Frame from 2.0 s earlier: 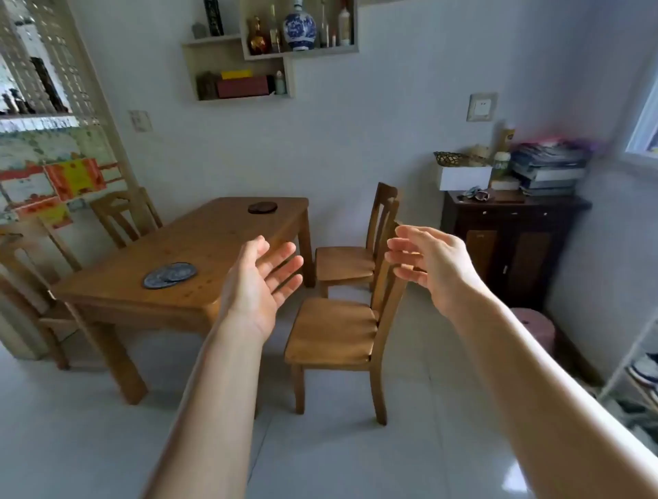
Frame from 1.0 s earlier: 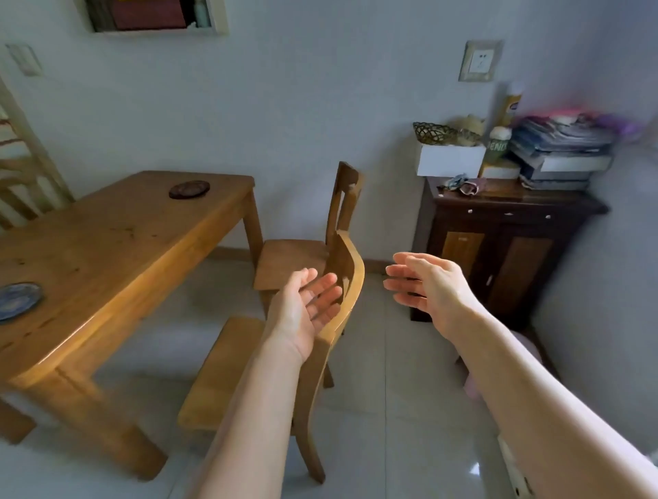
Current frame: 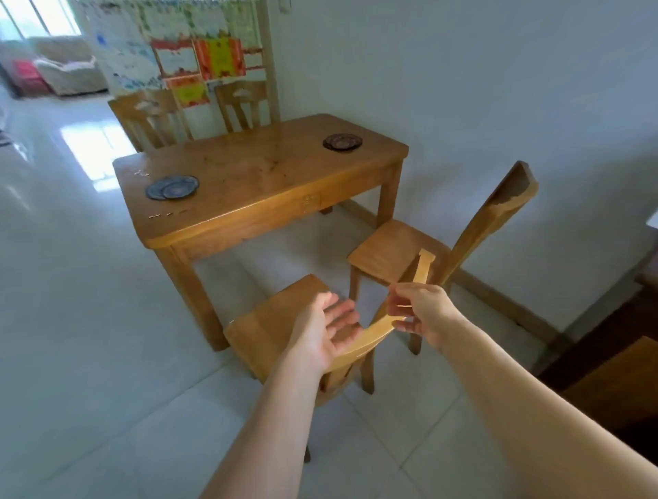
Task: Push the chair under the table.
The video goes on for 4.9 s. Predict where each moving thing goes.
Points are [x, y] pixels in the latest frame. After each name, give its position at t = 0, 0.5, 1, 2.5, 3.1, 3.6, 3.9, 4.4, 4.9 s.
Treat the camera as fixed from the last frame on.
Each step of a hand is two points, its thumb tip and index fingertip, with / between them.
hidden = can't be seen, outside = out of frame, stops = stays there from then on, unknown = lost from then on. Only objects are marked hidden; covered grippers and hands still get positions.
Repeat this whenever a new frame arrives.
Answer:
wooden dining chair: [339, 372] [344, 347] [335, 355] [268, 274] [257, 259] [250, 252] [252, 244] stops
left hand: [332, 297]/[344, 299] [324, 318]/[344, 326] [333, 326]/[326, 350] [237, 226]/[230, 235] [221, 211]/[216, 220] [216, 204]/[211, 213] [228, 199]/[228, 215] [330, 209]/[332, 214] [464, 197]/[459, 207]
right hand: [400, 290]/[392, 292] [412, 291]/[408, 295] [395, 279]/[403, 295] [289, 206]/[296, 211] [272, 193]/[278, 198] [265, 186]/[274, 193] [282, 183]/[286, 196] [374, 196]/[370, 201] [502, 170]/[495, 172]

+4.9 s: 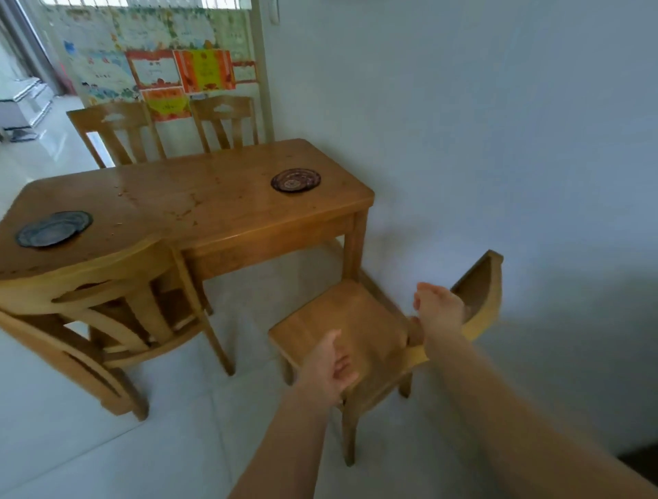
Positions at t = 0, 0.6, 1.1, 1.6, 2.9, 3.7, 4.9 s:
wooden dining chair: [386, 355] [440, 340] [396, 349] [383, 345] [294, 232] [290, 223] [280, 279]
left hand: [344, 334]/[345, 342] [413, 318]/[432, 342] [353, 318]/[331, 343] [349, 335]/[334, 348] [265, 225]/[257, 233] [260, 210]/[255, 222] [12, 170]/[25, 161]
right hand: [420, 291]/[412, 290] [474, 313]/[471, 316] [432, 311]/[429, 334] [424, 309]/[428, 312] [321, 209]/[328, 213] [314, 194]/[322, 206] [197, 112]/[185, 110]

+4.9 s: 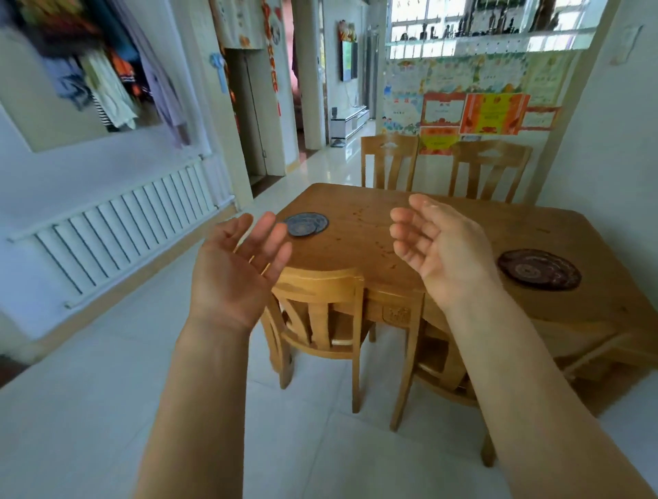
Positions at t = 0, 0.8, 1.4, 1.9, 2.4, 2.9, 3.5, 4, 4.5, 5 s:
left hand: [242, 224]/[258, 214] outside [40, 145]/[47, 142] [105, 127]/[110, 126] [173, 115]/[179, 114] [234, 101]/[239, 100] [305, 90]/[310, 91] [353, 103]/[356, 105] [388, 120]/[387, 121] [393, 135]/[395, 144]
right hand: [418, 204]/[408, 198] [141, 167]/[131, 168] [146, 129]/[137, 132] [175, 122]/[172, 123] [220, 113]/[216, 113] [275, 100]/[272, 99] [329, 90]/[327, 90] [363, 103]/[362, 103] [387, 120]/[387, 122] [386, 133]/[390, 135]

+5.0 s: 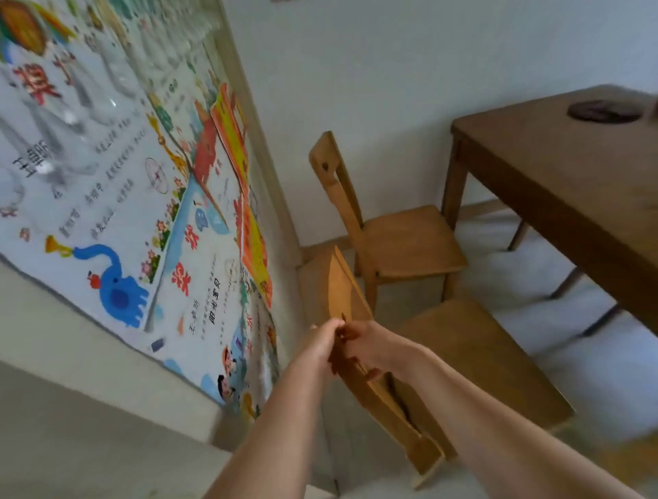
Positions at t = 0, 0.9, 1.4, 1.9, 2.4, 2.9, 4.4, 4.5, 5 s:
wooden dining chair: [396, 386] [428, 368] [492, 363] [536, 356] [563, 350] [559, 354] [588, 337] stops
left hand: [350, 322]/[343, 332] [408, 355]/[408, 356] [505, 330]/[496, 333] [580, 297]/[554, 298] [628, 279]/[591, 281] [591, 259]/[577, 269] [607, 196]/[586, 205] [608, 176]/[594, 184] [479, 121]/[482, 124]
right hand: [345, 350]/[333, 344] [447, 411]/[434, 389] [545, 386]/[533, 358] [620, 347]/[614, 325] outside [636, 323]/[635, 312] outside/[650, 218] outside [556, 95]/[542, 99]

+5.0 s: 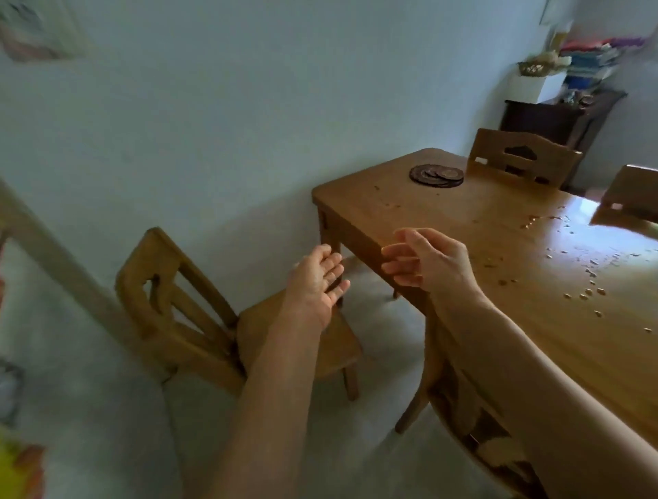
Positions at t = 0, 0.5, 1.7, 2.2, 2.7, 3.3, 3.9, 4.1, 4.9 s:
wooden dining chair: [226, 334] [226, 334] [234, 333] [258, 345] [274, 326] [325, 293] [345, 265] [342, 262] [333, 250]
left hand: [327, 250]/[332, 249] [152, 238]/[162, 242] [171, 293]/[174, 298] [210, 309]/[207, 312] [240, 287]/[232, 291] [302, 251]/[299, 258] [329, 230]/[326, 233] [329, 230]/[326, 232] [329, 219]/[325, 230]
right hand: [409, 232]/[394, 234] [194, 222]/[191, 222] [165, 336]/[165, 296] [243, 349]/[248, 337] [265, 319]/[279, 316] [329, 280]/[332, 277] [351, 252]/[354, 251] [351, 251]/[354, 249] [354, 250]/[359, 237]

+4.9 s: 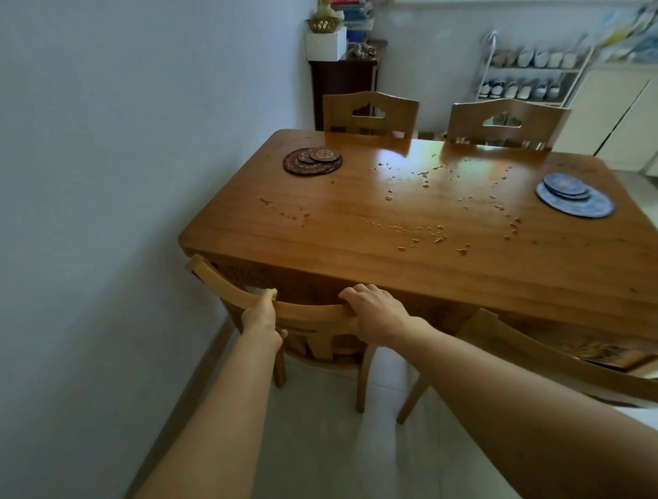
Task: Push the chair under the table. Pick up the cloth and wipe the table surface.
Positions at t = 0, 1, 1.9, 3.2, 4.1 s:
wooden dining chair: [311, 327] [461, 383] hidden hidden hidden
left hand: [276, 287]/[269, 301] [632, 155]/[626, 140] outside outside outside
right hand: [351, 317]/[339, 292] outside outside outside outside

